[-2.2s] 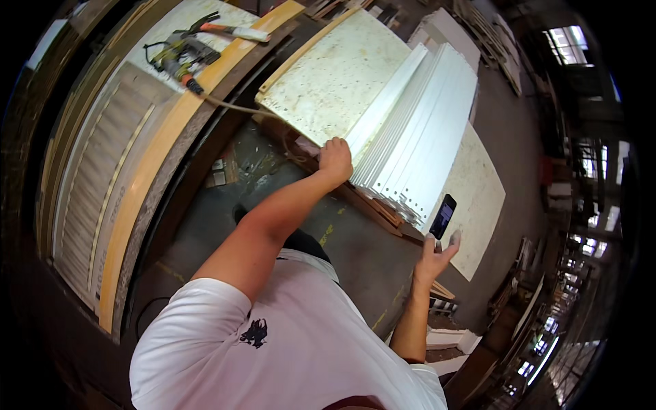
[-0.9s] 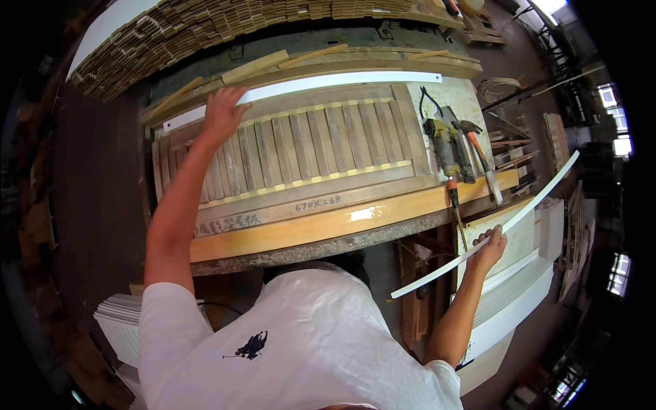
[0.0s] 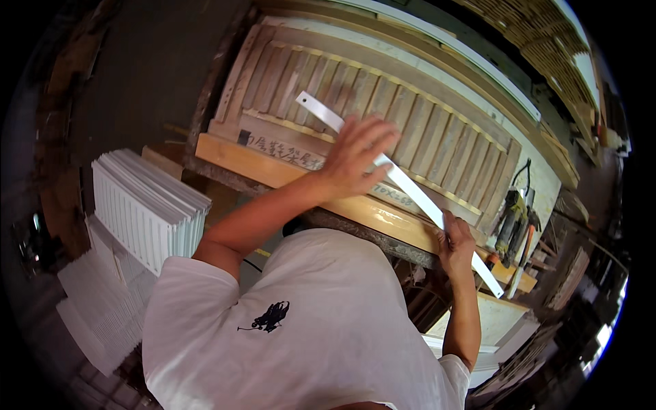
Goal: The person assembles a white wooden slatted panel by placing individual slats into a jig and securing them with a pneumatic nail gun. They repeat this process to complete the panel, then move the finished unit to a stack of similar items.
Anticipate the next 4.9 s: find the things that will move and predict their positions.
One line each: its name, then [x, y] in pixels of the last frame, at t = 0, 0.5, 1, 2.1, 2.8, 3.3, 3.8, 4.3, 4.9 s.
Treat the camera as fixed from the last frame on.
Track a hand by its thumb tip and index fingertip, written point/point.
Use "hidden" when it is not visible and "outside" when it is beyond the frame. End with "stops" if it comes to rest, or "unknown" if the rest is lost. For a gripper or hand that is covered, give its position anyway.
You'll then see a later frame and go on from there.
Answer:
long white rail with end holes: [408, 186] [362, 166] [368, 164] [364, 173] stops
bundle of short white slats: hidden hidden hidden [554, 48] [574, 66] [501, 139] [464, 160] [450, 146] [439, 138]
left hand: [387, 163]/[396, 132] [347, 158]/[343, 151] [334, 157]/[338, 144] unknown
right hand: [438, 230]/[446, 210] [383, 174]/[386, 155] [385, 178]/[388, 171] [564, 53]/[569, 59] [593, 73]/[569, 67] [468, 191]/[483, 191] [481, 196]/[477, 196] [467, 183]/[479, 174] [447, 177]/[458, 163]

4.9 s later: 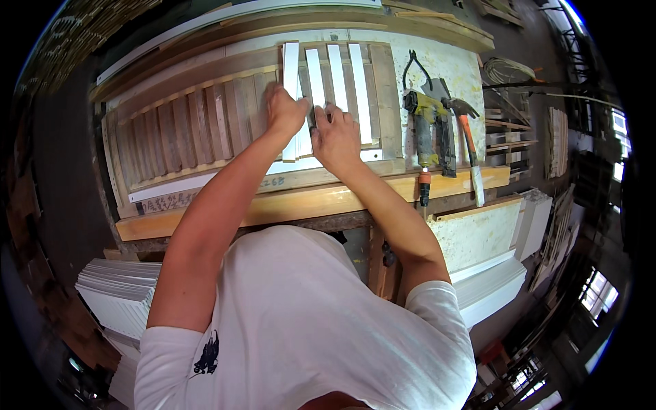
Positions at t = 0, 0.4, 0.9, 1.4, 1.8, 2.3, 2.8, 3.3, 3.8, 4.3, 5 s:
bundle of short white slats: [291, 97] [275, 101] [251, 107] hidden hidden hidden hidden hidden hidden hidden hidden
bundle of short white slats: hidden hidden hidden hidden hidden hidden hidden outside outside outside [202, 131]
left hand: [305, 99]/[281, 88] [282, 96]/[263, 89] [256, 101]/[243, 94] [243, 107]/[226, 85] [241, 111]/[234, 91] [266, 132]/[256, 102] [267, 148]/[258, 118] [269, 141]/[261, 114] unknown
right hand: [317, 129]/[319, 108] [302, 135]/[300, 110] [286, 137]/[285, 112] [277, 151]/[282, 124] [264, 104]/[261, 78] [252, 86]/[245, 54] [255, 98]/[249, 61] outside outside outside [237, 143]/[237, 154]

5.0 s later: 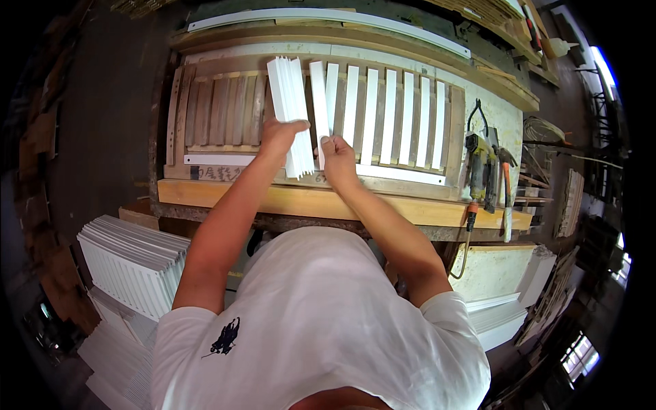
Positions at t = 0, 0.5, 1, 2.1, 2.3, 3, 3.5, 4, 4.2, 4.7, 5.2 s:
long white rail with end holes: [333, 14] [333, 14] [333, 14] [333, 14] [333, 14] [333, 14] [333, 14] [333, 14] [333, 14] [322, 41] [321, 61]
bundle of short white slats: [291, 115] [290, 98] [265, 101] [235, 97] [217, 100] hidden hidden hidden hidden hidden hidden
short white slat: [321, 113] [307, 106] stops
left hand: [307, 123]/[302, 121] [293, 111]/[275, 93] [265, 106]/[250, 96] [241, 105]/[226, 100] [224, 106]/[211, 100] [202, 115]/[195, 103] [210, 110]/[205, 96] [228, 122]/[213, 101] [197, 68]/[178, 61] [188, 49]/[188, 43] [192, 72]/[193, 64]
right hand: [322, 137]/[318, 147] [306, 135]/[314, 114] [281, 135]/[283, 116] [247, 155]/[247, 131] [236, 156]/[235, 130] [234, 162]/[231, 135] unknown

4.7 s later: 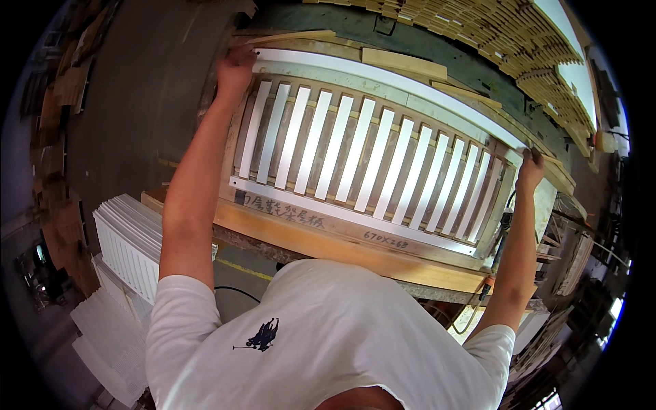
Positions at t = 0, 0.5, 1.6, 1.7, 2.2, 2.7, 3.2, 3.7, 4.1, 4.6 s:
long white rail with end holes: [400, 84] [393, 103] [396, 108] stops
yellow-green pneumatic nail gun: [502, 231] [502, 231] [502, 231] [502, 231] [502, 231] [505, 232] [516, 257] [485, 221] [483, 222] [514, 207]
left hand: [251, 53]/[252, 45] [249, 75]/[251, 66] [347, 139]/[346, 105] [373, 167]/[379, 132] [383, 172]/[388, 138] [373, 168]/[381, 138] [374, 169]/[382, 138] [453, 248]/[467, 199] [448, 256]/[463, 212] [494, 220]/[495, 200]
right hand: [526, 149]/[528, 146] [506, 153]/[506, 151] [473, 180]/[497, 176] [473, 178]/[496, 174] [469, 175]/[492, 173] [496, 238]/[515, 234] [513, 252]/[514, 253] [492, 229]/[489, 204] [488, 228]/[485, 206] [511, 207]/[509, 202]

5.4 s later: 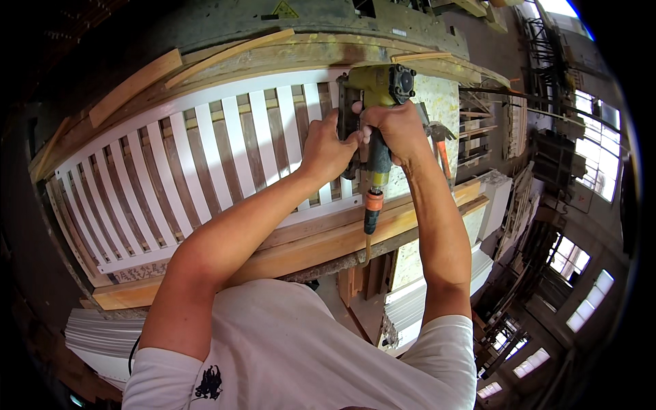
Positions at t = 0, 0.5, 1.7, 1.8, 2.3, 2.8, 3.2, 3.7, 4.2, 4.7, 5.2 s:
yellow-green pneumatic nail gun: [376, 108] [355, 106] [327, 108] [324, 108] [298, 109] [275, 113] [272, 114] [253, 114] [240, 116] [214, 121] [206, 123]
left hand: [356, 132]/[349, 124] [340, 139]/[327, 125] [320, 140]/[302, 123] [319, 140]/[305, 124] [291, 141]/[285, 130] [270, 145]/[264, 134] [269, 145]/[261, 132] [258, 146]/[248, 135] [245, 148]/[235, 136] [227, 150]/[214, 139] [218, 152]/[211, 140]
right hand: [362, 112]/[358, 110] [341, 117]/[335, 110] [309, 119]/[305, 113] [306, 120]/[301, 113] [279, 124]/[276, 121] [257, 133]/[251, 124] [254, 132]/[250, 127] [240, 134]/[234, 124] [220, 139]/[217, 133] [200, 142]/[197, 135] [187, 144]/[187, 139]

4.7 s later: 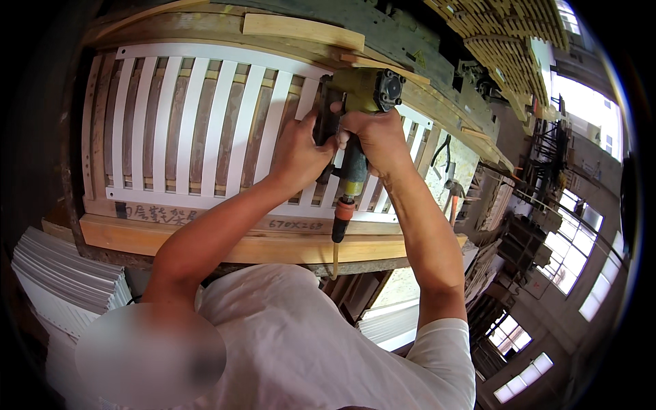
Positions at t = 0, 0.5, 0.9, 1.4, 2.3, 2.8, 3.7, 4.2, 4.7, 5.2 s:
yellow-green pneumatic nail gun: [358, 110] [349, 106] [330, 99] [310, 91] [272, 78] [263, 75] [227, 64] [206, 61] [202, 57] [184, 53]
left hand: [343, 136]/[330, 120] [326, 133]/[322, 118] [310, 129]/[306, 115] [299, 122]/[292, 105] [266, 116]/[262, 98] [258, 116]/[253, 100] [231, 104]/[222, 92] [213, 96]/[201, 88] [212, 98]/[202, 80] [198, 92]/[190, 78]
right hand: [344, 118]/[338, 111] [333, 114]/[330, 109] [310, 108]/[307, 105] [290, 104]/[286, 91] [248, 93]/[248, 87] [239, 92]/[238, 83] [203, 82]/[203, 74] [187, 79]/[187, 73] [176, 76]/[178, 73] [158, 75]/[162, 73]

